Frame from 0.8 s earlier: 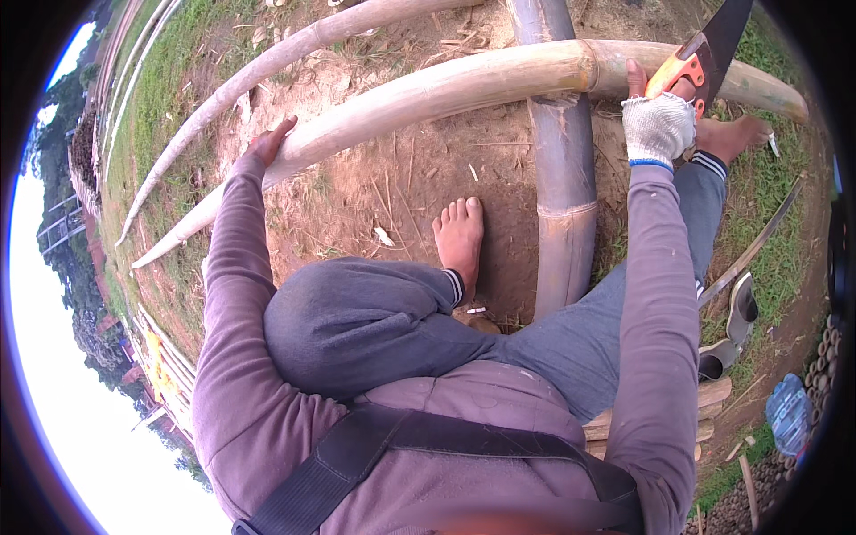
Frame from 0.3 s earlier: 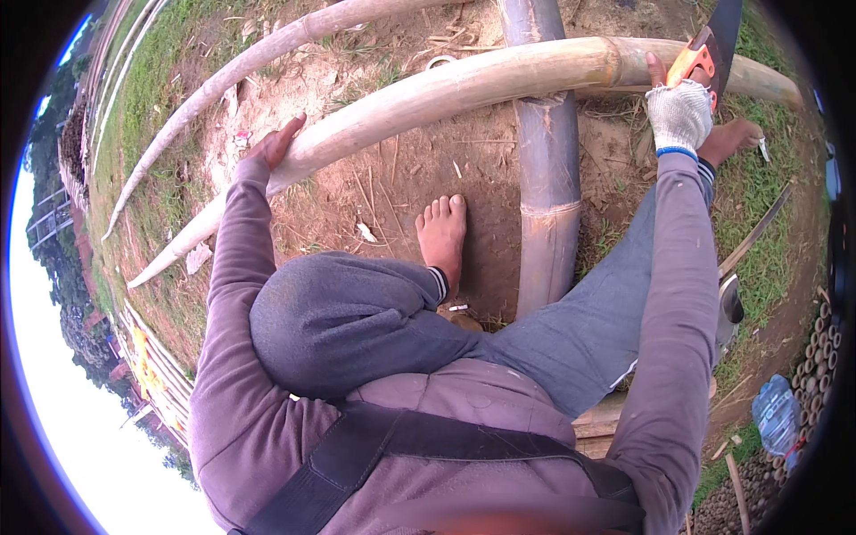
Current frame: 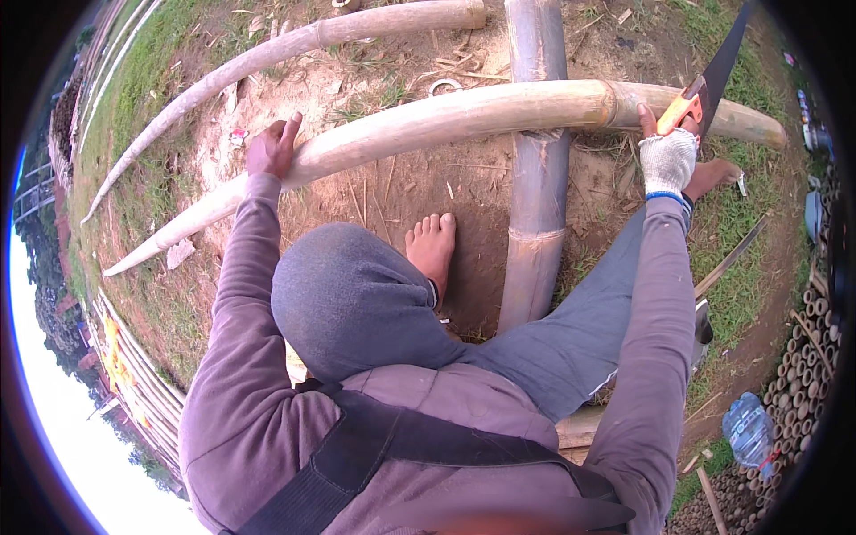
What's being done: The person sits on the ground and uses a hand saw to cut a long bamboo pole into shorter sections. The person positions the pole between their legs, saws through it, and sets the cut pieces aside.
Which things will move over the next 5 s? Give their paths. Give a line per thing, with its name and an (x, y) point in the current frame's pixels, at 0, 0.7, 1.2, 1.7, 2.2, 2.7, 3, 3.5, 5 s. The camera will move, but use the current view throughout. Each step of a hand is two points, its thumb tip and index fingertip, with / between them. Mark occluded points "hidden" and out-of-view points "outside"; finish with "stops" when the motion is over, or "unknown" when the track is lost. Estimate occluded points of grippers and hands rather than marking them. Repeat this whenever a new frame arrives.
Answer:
hand saw with orange handle: (708, 83) (496, 184) (489, 175) (495, 188) (499, 233) (490, 237) (474, 127) (481, 172) (502, 272)
long pale bamboo pole: (408, 126) (368, 121) (368, 126) (372, 125) (369, 127) (372, 122) (374, 120) (374, 123) (368, 126)
left hand: (300, 117)/(289, 131) (357, 157)/(346, 108) (360, 155)/(348, 116) (355, 160)/(344, 115) (353, 165)/(337, 120) (348, 162)/(333, 120) (351, 161)/(336, 118) (352, 161)/(339, 116) (355, 160)/(345, 124)
right hand: (642, 107)/(679, 118) (503, 269)/(521, 261) (508, 259)/(520, 256) (498, 272)/(517, 250) (504, 319)/(531, 287) (493, 320)/(524, 291) (486, 223)/(515, 192) (488, 257)/(518, 226) (504, 367)/(529, 326)

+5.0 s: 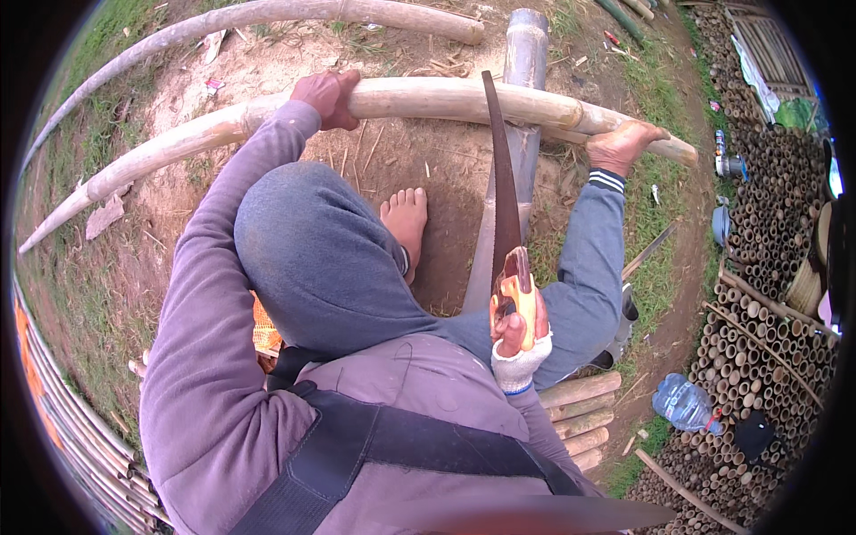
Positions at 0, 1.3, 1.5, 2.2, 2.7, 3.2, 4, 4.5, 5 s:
hand saw with orange handle: (508, 221) (544, 117) (541, 109) (542, 112) (535, 144) (535, 182) (532, 125) (536, 109) (540, 100)
long pale bamboo pole: (374, 98) (378, 101) (393, 98) (409, 100) (398, 104) (399, 105) (396, 97) (399, 97) (408, 96)
left hand: (353, 125)/(351, 91) (281, 88)/(258, 102) (359, 123)/(350, 77) (385, 124)/(381, 89) (380, 125)/(381, 88) (383, 128)/(382, 91) (383, 121)/(385, 74) (372, 126)/(371, 78) (380, 124)/(381, 78)
right hand: (516, 303)/(526, 272) (536, 161)/(555, 147) (544, 163)/(561, 147) (560, 177)/(569, 165) (555, 213)/(565, 198) (547, 248)/(562, 225) (536, 194)/(544, 200) (528, 161)/(536, 170) (534, 151)/(541, 160)

